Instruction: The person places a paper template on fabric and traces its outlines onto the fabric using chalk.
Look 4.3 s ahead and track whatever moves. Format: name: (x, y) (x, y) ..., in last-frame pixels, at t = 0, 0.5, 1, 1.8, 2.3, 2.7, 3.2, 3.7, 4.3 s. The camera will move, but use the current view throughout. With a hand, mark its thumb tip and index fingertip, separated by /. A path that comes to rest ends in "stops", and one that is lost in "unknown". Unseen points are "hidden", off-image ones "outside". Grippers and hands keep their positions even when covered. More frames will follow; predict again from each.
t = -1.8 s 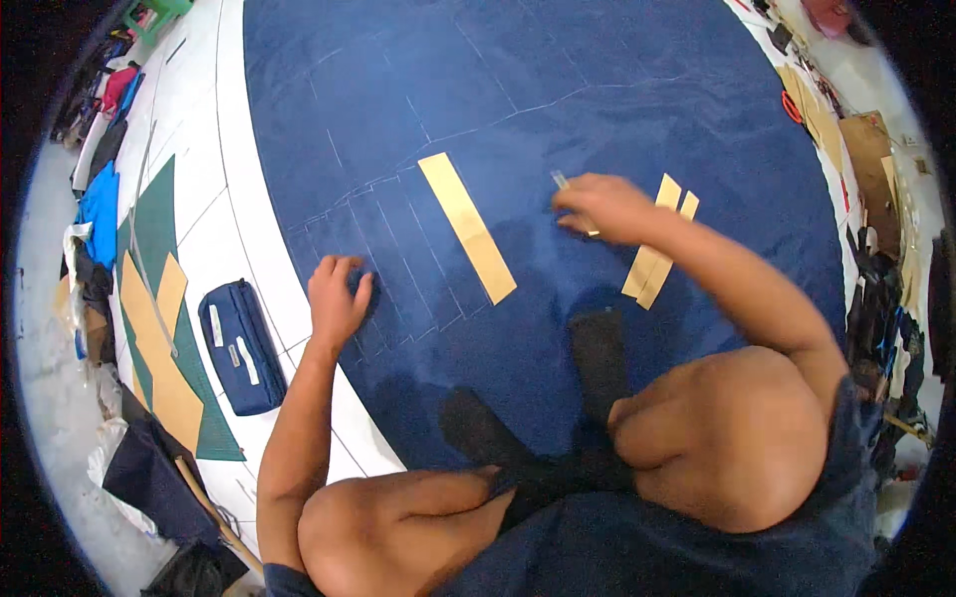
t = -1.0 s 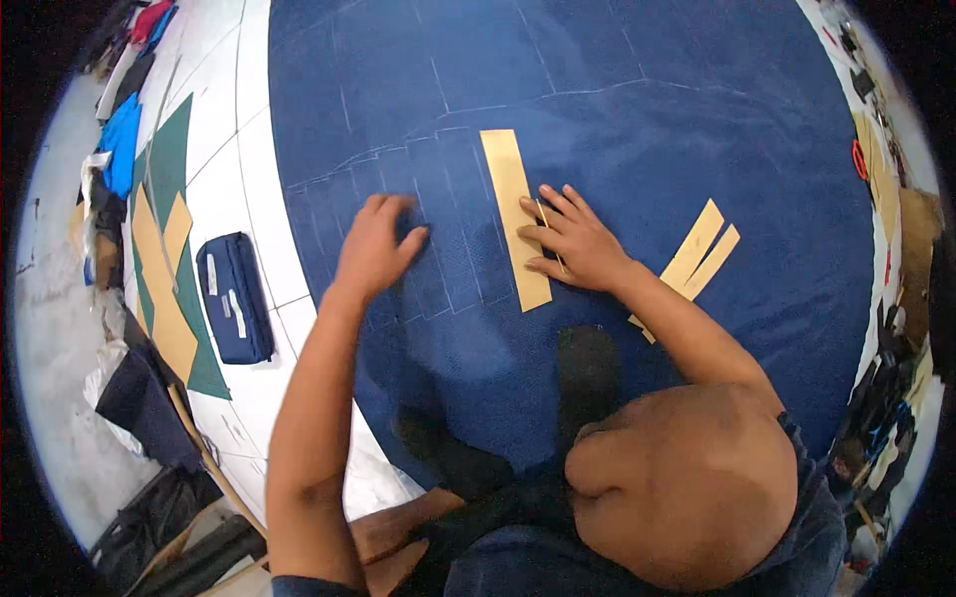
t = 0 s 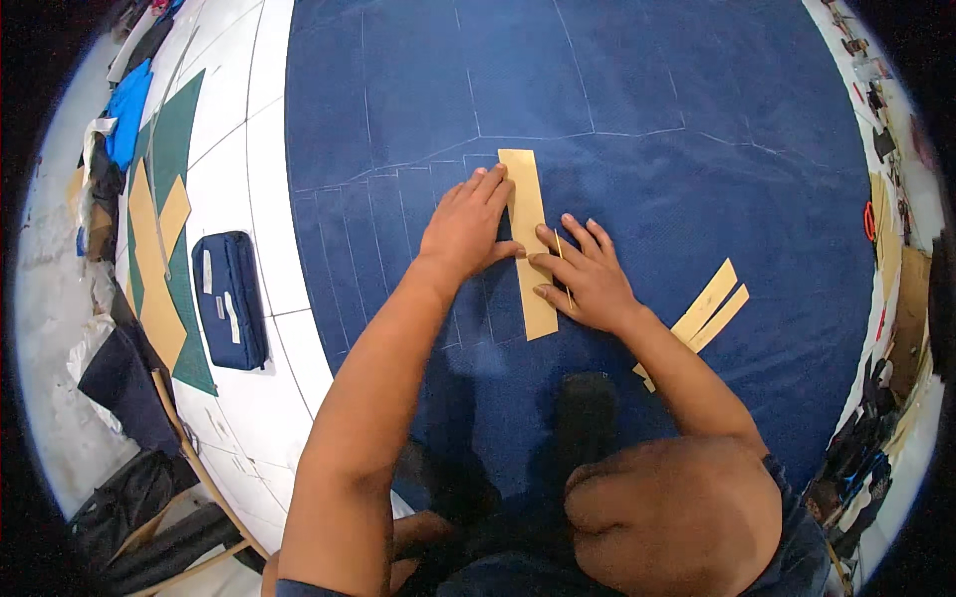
thin yellow tailor's chalk: (563, 264) (568, 269) (575, 285) (575, 286) (575, 286) (575, 287) (575, 286) (577, 289) (601, 258)
left hand: (517, 245)/(507, 175) (518, 249)/(510, 173) (521, 255)/(510, 171) (519, 260)/(510, 172) (519, 261)/(511, 172) (518, 261)/(510, 172) (519, 258)/(511, 169) (520, 267)/(514, 169) (522, 270)/(513, 171)
right hand: (540, 284)/(535, 253) (542, 287)/(539, 254) (550, 312)/(547, 276) (549, 312)/(547, 279) unknown

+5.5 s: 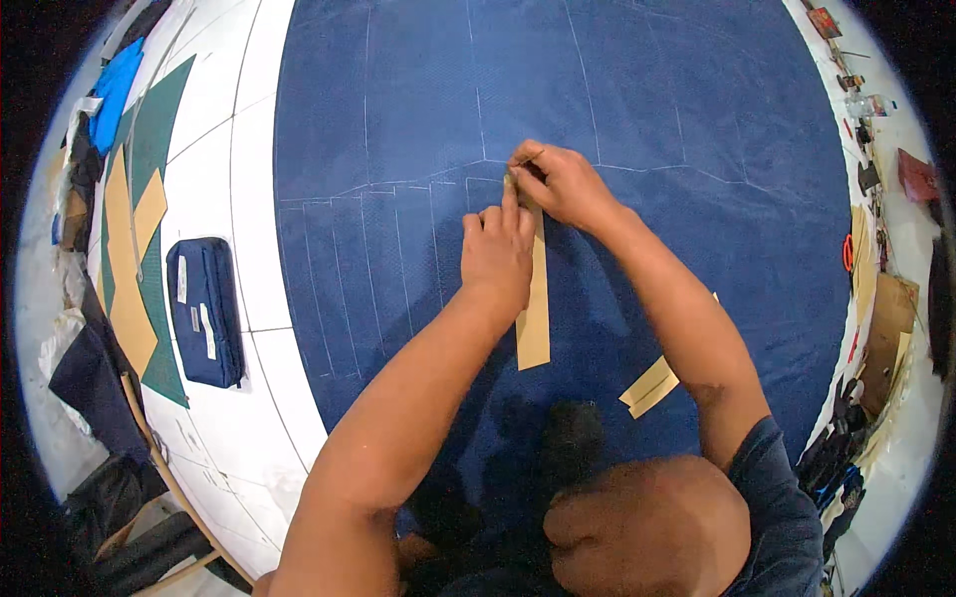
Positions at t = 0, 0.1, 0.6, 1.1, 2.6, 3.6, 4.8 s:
thin yellow tailor's chalk: (521, 164) (523, 163) (544, 178) (547, 179) (541, 266) (545, 336) (557, 351)
left hand: (513, 278)/(514, 203) (512, 262)/(514, 206) (511, 292)/(516, 199) (509, 295)/(522, 192) (507, 296)/(519, 187) (507, 298)/(519, 204) (525, 347)/(528, 291)
right hand: (512, 165)/(516, 159) (514, 165)/(517, 158) (534, 177)/(536, 169) (542, 177)/(544, 171) (544, 292)/(543, 280) (535, 341)/(534, 328) (560, 350)/(560, 342)

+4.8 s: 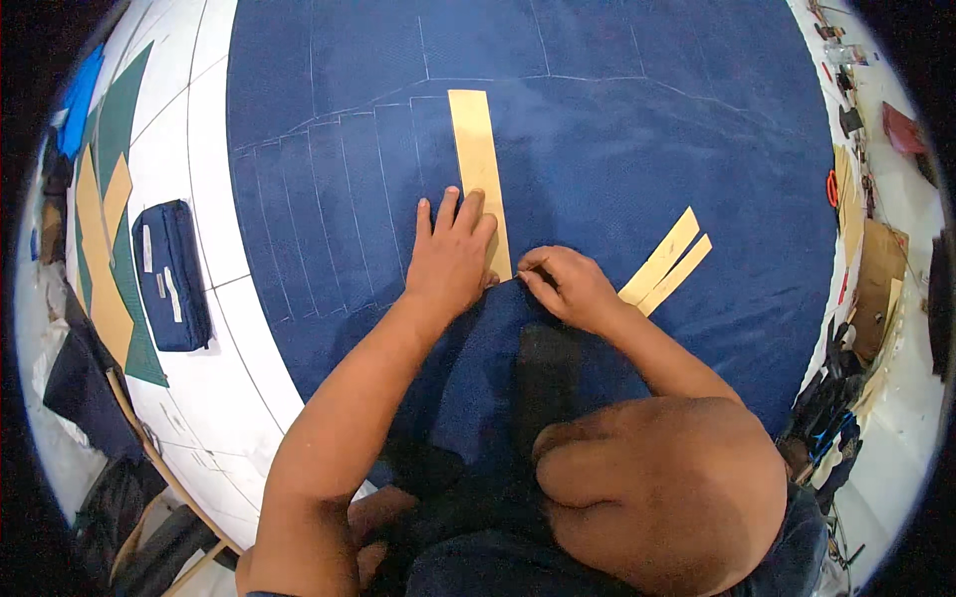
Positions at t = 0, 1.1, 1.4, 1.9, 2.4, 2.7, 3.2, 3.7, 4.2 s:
thin yellow tailor's chalk: (523, 272) (517, 229) (499, 285) (498, 291) (522, 280) (514, 283) (524, 277) (493, 279) (491, 280)
right hand: (526, 271)/(525, 262) (514, 235)/(510, 221) (501, 293)/(501, 281) (499, 295)/(498, 285) (515, 286)/(518, 277) (511, 287)/(511, 279) (527, 279)/(529, 271) (495, 289)/(491, 274) (492, 288)/(494, 275)

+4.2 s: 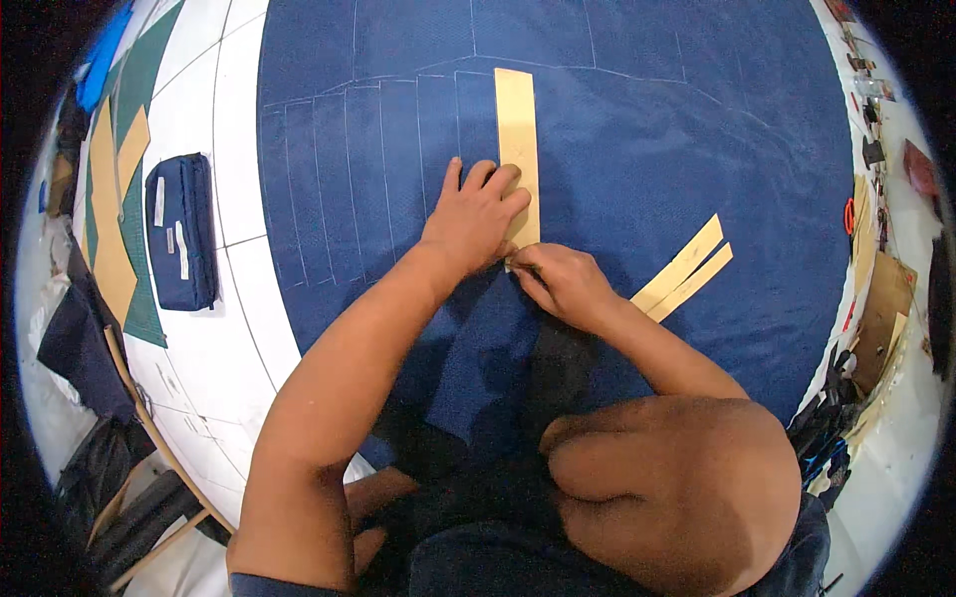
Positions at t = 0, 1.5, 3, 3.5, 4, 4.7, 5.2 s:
wide tan paper template strip: (521, 167) (551, 175) stops
thin yellow tailor's chalk: (517, 263) (583, 205) (583, 219) stops
left hand: (507, 236)/(521, 191) (535, 163)/(538, 101) (531, 165)/(535, 101) unknown
right hand: (517, 271)/(520, 258) (564, 217)/(557, 196) (559, 238)/(558, 212) unknown

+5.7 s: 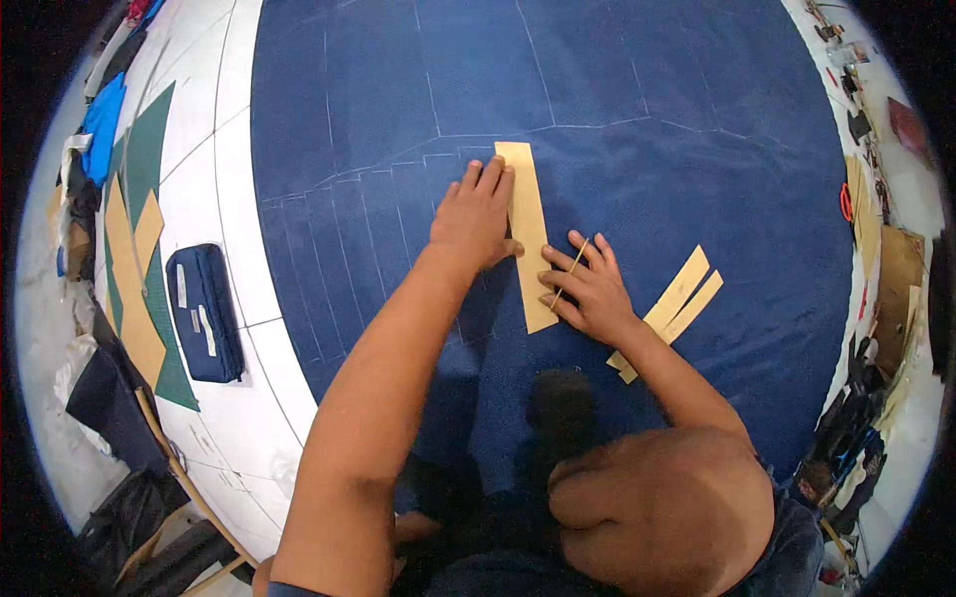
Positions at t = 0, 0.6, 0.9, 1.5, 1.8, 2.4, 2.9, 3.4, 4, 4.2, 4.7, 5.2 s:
thin yellow tailor's chalk: (569, 273) (571, 273) (572, 275) (550, 150) (512, 138) (522, 132) (522, 127) (517, 134) (530, 140) (537, 144) (554, 139) (545, 146)
left hand: (516, 242)/(507, 163) (517, 255)/(509, 160) (518, 255)/(510, 161) (518, 256)/(510, 163) stops
right hand: (548, 295)/(546, 271) (548, 293)/(546, 270) (549, 294)/(547, 272) (552, 145)/(541, 137) (502, 134)/(503, 131) (504, 137)/(509, 128) (505, 136)/(509, 129) (507, 131)/(511, 126) (524, 138)/(528, 131) (527, 142)/(531, 134) (544, 139)/(545, 133) (540, 144)/(542, 137)

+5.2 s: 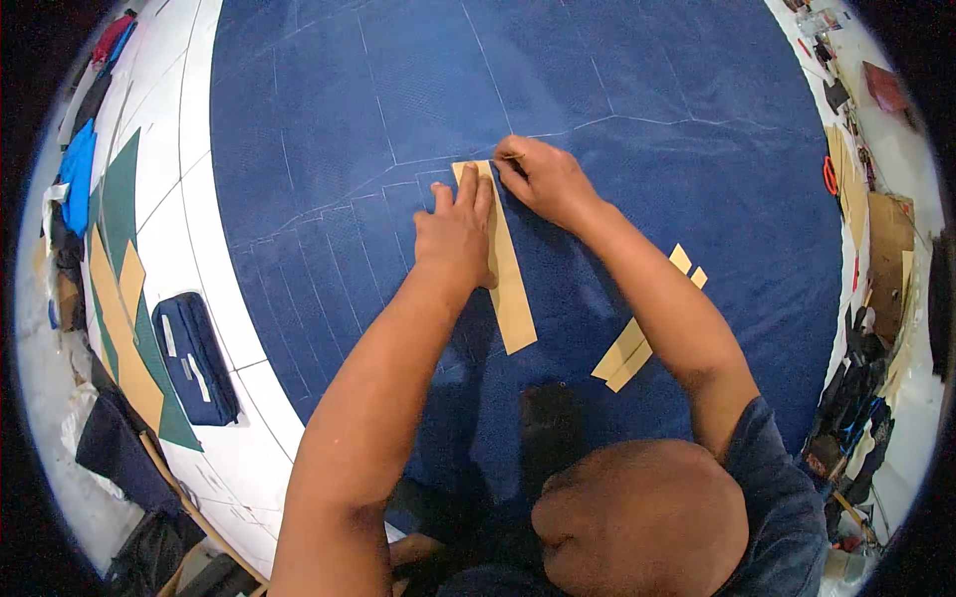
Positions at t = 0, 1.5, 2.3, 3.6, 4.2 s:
thin yellow tailor's chalk: (505, 160) (526, 287) (538, 308) (527, 348) (545, 336)
left hand: (485, 281)/(480, 172) (477, 282)/(474, 175) (506, 313)/(500, 260) stops
right hand: (499, 158)/(501, 150) (520, 301)/(515, 286) (530, 319)/(521, 302) (526, 349)/(525, 340) (536, 341)/(536, 331)

